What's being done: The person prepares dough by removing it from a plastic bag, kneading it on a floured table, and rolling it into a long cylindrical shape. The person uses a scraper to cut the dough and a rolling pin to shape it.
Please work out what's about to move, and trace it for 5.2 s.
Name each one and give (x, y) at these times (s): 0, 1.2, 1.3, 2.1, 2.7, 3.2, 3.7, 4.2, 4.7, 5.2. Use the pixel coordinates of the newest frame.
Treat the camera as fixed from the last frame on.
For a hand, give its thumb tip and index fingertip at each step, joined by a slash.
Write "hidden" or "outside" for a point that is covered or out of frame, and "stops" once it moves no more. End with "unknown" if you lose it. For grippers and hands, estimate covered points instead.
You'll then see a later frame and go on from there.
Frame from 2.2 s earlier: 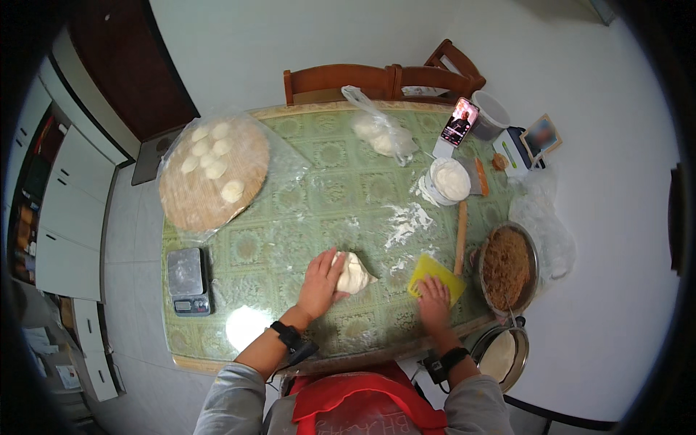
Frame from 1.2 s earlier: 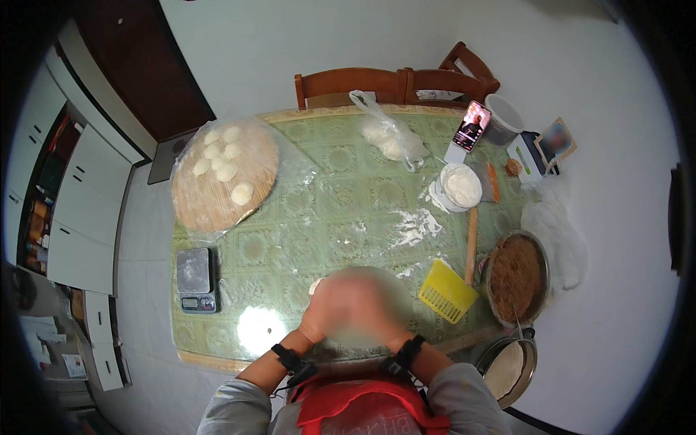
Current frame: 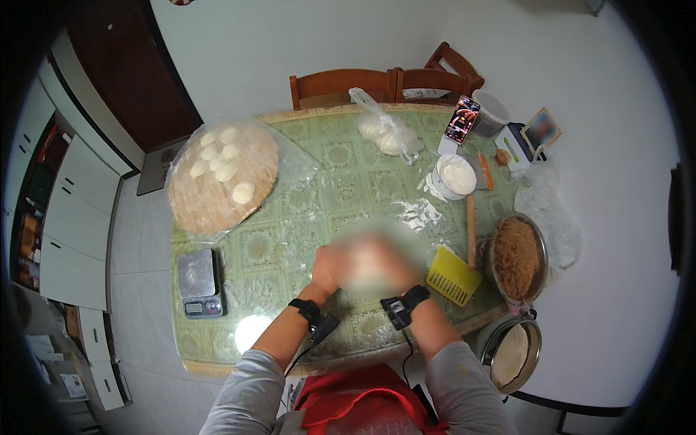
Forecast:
large piece of white dough: (359, 266) (352, 289) (357, 308) (365, 316) (355, 308) (355, 308) (353, 311) (345, 310) stops
left hand: (351, 264)/(351, 257) (352, 294)/(347, 287) (359, 309)/(354, 300) (374, 330)/(366, 313) (362, 329)/(344, 300) (333, 332)/(331, 308) (317, 340)/(316, 314) (320, 342)/(320, 326) (356, 335)/(346, 306) (322, 334)/(329, 315)
right hand: (358, 260)/(357, 245) (357, 288)/(363, 288) (356, 304)/(361, 304) (351, 324)/(354, 310) (359, 319)/(364, 294) (376, 317)/(380, 293) (384, 320)/(388, 293) (368, 326)/(363, 313) (347, 328)/(347, 306) (366, 322)/(365, 299)

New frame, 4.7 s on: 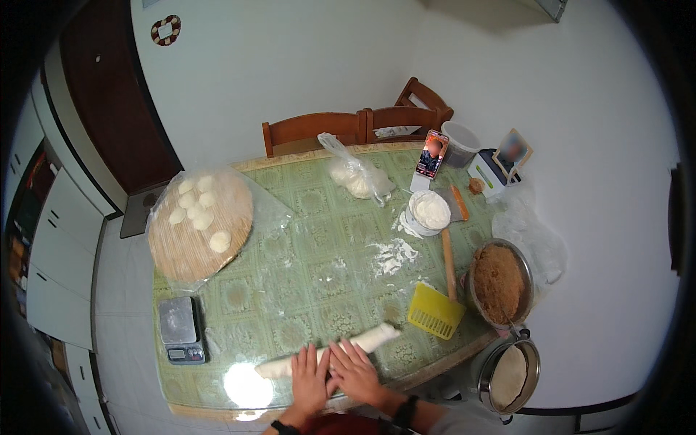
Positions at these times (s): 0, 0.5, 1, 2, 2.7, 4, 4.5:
large piece of white dough: (326, 357) (328, 357) (327, 359) (320, 348) (326, 363) (337, 372) (334, 371)
left hand: (341, 377)/(328, 349) (306, 378)/(312, 359) (294, 384)/(289, 364) (324, 349)/(311, 326) (304, 382)/(294, 359) (284, 394)/(280, 382) (335, 406)/(330, 383)
right hand: (332, 371)/(329, 350) (350, 364)/(347, 341) (367, 353)/(365, 333) (315, 347)/(316, 324) (357, 362)/(359, 336) (380, 267)/(384, 251) (343, 384)/(337, 367)

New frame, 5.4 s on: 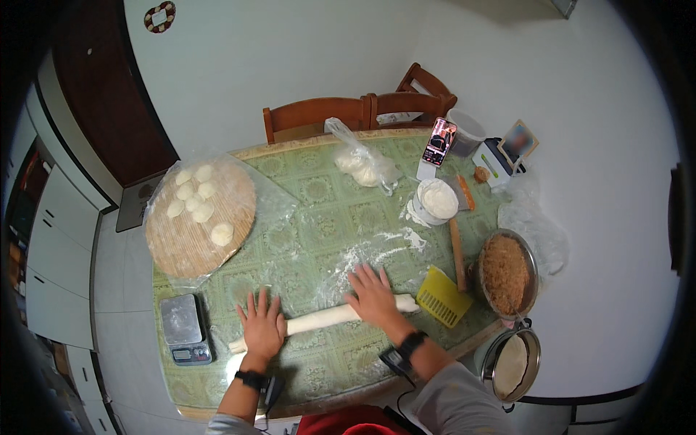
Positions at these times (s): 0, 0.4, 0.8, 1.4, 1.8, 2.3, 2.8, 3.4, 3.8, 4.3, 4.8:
large piece of white dough: (324, 319) (323, 321) (324, 352) (310, 369) (322, 362) stops
yellow plastic dough scraper: (444, 297) (444, 297) (444, 297) (444, 297) (444, 297) (444, 297) (439, 289) (386, 248) (340, 184) (323, 236) (304, 291)
digital kitchen scale: (186, 328) (186, 328) (186, 328) (186, 328) (193, 328) (202, 326) (207, 319) (214, 325) (206, 326) (205, 320) (198, 331)
left hand: (281, 318)/(276, 300) (269, 332)/(258, 310) (281, 377)/(274, 355) (244, 377)/(224, 358) (190, 334)/(177, 337) (187, 328)/(186, 328) (189, 324)/(189, 318) (196, 334)/(197, 328) (191, 337)/(189, 333) (189, 330)/(189, 327) (185, 345)/(183, 340)
right hand: (349, 298)/(352, 276) (364, 287)/(371, 266) (386, 333)/(385, 310) (384, 362)/(378, 354) (373, 356)/(367, 347) (379, 335)/(378, 322) (442, 308)/(447, 286) (405, 254)/(404, 251) (347, 178)/(348, 172) (335, 229)/(335, 223) (312, 281)/(307, 280)

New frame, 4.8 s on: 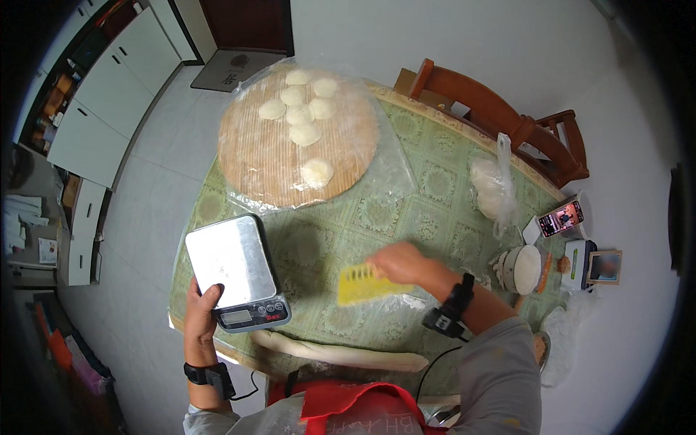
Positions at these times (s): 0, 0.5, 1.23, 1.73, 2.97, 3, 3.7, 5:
yellow plastic dough scraper: (370, 283) (396, 231) (363, 255) (363, 250) (348, 258) (343, 272) (379, 295) (361, 265)
digital kitchen scale: (236, 272) (237, 272) (233, 280) (236, 284) (229, 292) (230, 292) (224, 305) (209, 334)
left hand: (216, 285)/(212, 266) (215, 284)/(214, 266) (211, 291)/(209, 271) (216, 294)/(214, 275) (210, 300)/(208, 282) (210, 300)/(208, 283) (206, 312)/(205, 292) (193, 343)/(190, 314)
right hand: (379, 272)/(375, 267) (408, 228)/(411, 222) (380, 245)/(378, 241) (377, 244)/(376, 239) (362, 257)/(361, 253) (359, 262)/(357, 258) (382, 293)/(390, 287) (377, 261)/(382, 251)

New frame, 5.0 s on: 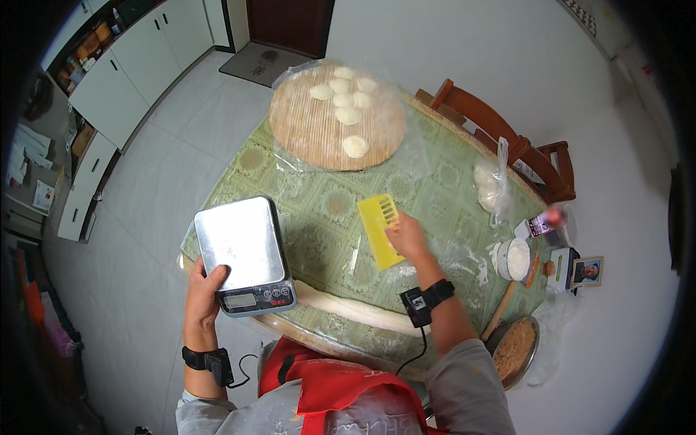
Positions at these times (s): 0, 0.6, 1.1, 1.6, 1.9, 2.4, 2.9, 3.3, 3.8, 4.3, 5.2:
yellow plastic dough scraper: (382, 229) (363, 239) (367, 239) (355, 206) (346, 244) (345, 236) (438, 258) (467, 291) (470, 306) (474, 311) (474, 317)
digital kitchen scale: (244, 257) (233, 263) (228, 260) (223, 263) (225, 258) (242, 254) (316, 239) (396, 232) (431, 208) (436, 196) (447, 191)
left hand: (221, 266)/(217, 246) (213, 273)/(212, 253) (208, 270)/(208, 252) (205, 274)/(203, 253) (205, 267)/(204, 248) (218, 263)/(215, 245) (289, 238)/(283, 226) (375, 221)/(362, 214) (427, 190)/(403, 195) (432, 181)/(413, 184) (451, 253)/(450, 223)
right hand: (395, 228)/(399, 222) (377, 239)/(381, 232) (378, 243)/(383, 240) (359, 211)/(359, 209) (353, 246)/(352, 244) (352, 234)/(357, 230) (448, 263)/(445, 260) (476, 298)/(474, 294) (478, 315)/(475, 311) (481, 320)/(480, 316) (482, 326)/(482, 321)

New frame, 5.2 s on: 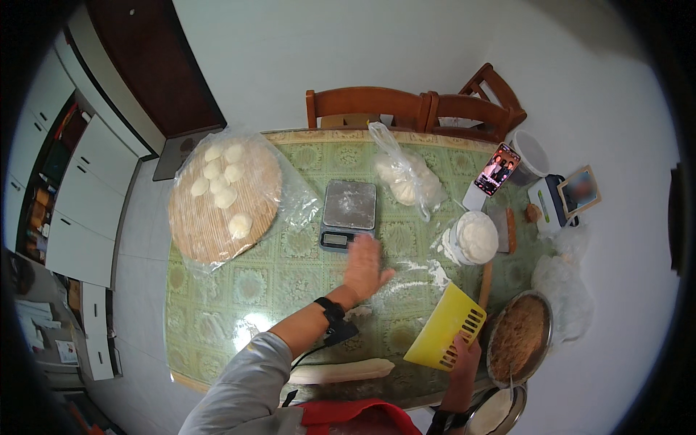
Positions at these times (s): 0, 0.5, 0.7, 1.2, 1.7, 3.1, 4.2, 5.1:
yellow plastic dough scraper: (446, 328) (438, 327) (440, 328) (438, 328) (439, 326) (333, 350) (275, 355) (299, 322)
left hand: (392, 272)/(378, 241) (395, 296)/(400, 270) (362, 258)/(341, 236) (354, 263)/(352, 242) (348, 256)/(355, 241) (305, 374)/(309, 374) (239, 329)/(247, 331) (251, 330)/(250, 329)
right hand: (458, 336)/(459, 328) (452, 334)/(451, 328) (451, 334)/(452, 328) (450, 334)/(450, 328) (451, 333)/(452, 325) (348, 351)/(349, 343) (284, 357)/(284, 351) (304, 322)/(309, 317)

